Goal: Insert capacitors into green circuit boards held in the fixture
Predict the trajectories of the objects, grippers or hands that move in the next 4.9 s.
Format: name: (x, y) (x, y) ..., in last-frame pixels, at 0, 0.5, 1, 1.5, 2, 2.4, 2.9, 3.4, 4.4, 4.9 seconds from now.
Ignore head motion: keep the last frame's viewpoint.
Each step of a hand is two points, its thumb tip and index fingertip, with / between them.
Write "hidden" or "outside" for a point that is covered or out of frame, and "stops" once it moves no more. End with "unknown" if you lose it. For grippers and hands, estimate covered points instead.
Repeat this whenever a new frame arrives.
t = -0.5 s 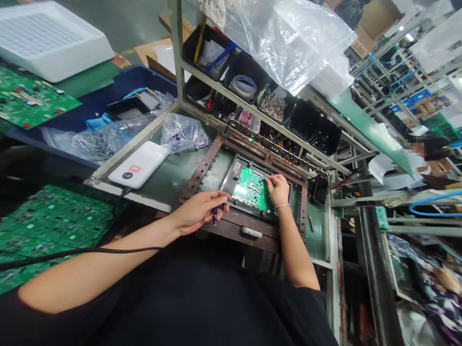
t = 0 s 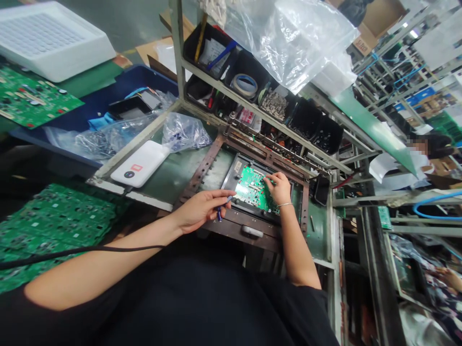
bunch of small blue capacitors: (219, 211) (225, 220) (224, 221) (221, 222) (225, 217) (236, 223) (240, 218) (239, 217) (248, 206) hidden
left hand: (232, 200)/(235, 196) (242, 205)/(237, 210) (239, 208)/(238, 207) (238, 206)/(236, 209) (242, 202)/(238, 206) (251, 211)/(250, 212) (245, 211)/(249, 206) (244, 210)/(247, 205) (253, 200)/(256, 201) (264, 209)/(259, 215)
right hand: (265, 177)/(265, 177) (242, 212)/(242, 211) (266, 194)/(266, 195) (263, 195)/(263, 195) (259, 202)/(258, 200) (258, 216)/(258, 214) (285, 205)/(284, 206) (283, 205)/(282, 204) (260, 217)/(261, 212) (258, 213)/(260, 210)

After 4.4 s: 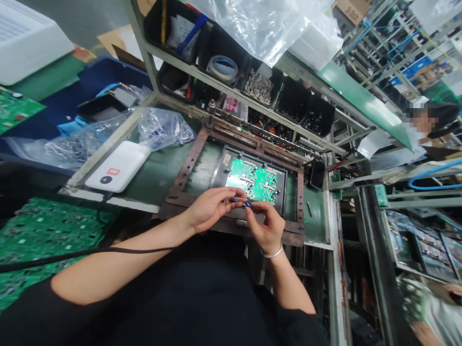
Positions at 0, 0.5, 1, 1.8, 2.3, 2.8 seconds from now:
left hand: (239, 194)/(243, 194) (251, 202)/(248, 209) (248, 199)/(242, 204) (234, 195)/(236, 192) (229, 192)/(233, 189) (226, 190)/(229, 186)
right hand: (249, 210)/(249, 205) (247, 206)/(249, 203) (250, 206)/(250, 204) (279, 176)/(279, 179) stops

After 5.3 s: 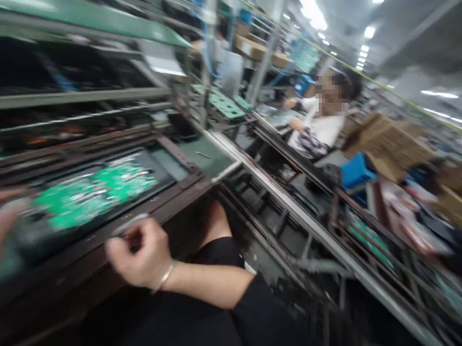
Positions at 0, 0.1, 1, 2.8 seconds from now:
brown fixture frame with green circuit board: (94, 195) (94, 195) (101, 199) (273, 168)
right hand: (108, 242)/(119, 234) (115, 250)/(129, 240) (132, 225)/(129, 226) (299, 156)/(299, 158)

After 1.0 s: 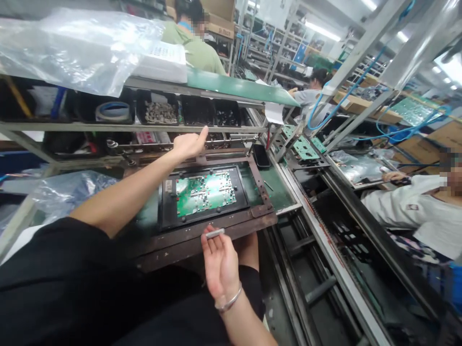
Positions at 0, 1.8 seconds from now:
brown fixture frame with green circuit board: (202, 195) (339, 225)
left hand: (207, 129)/(202, 151) (346, 181)/(350, 199)
right hand: (222, 232)/(219, 231) (383, 225)/(382, 227)

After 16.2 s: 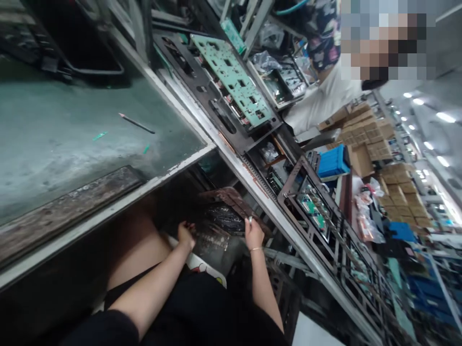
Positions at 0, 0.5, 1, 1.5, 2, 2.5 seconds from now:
brown fixture frame with empty black tray: (225, 217) (259, 313) hidden hidden hidden hidden
right hand: (247, 220)/(246, 225) (315, 342)/(319, 327) unknown

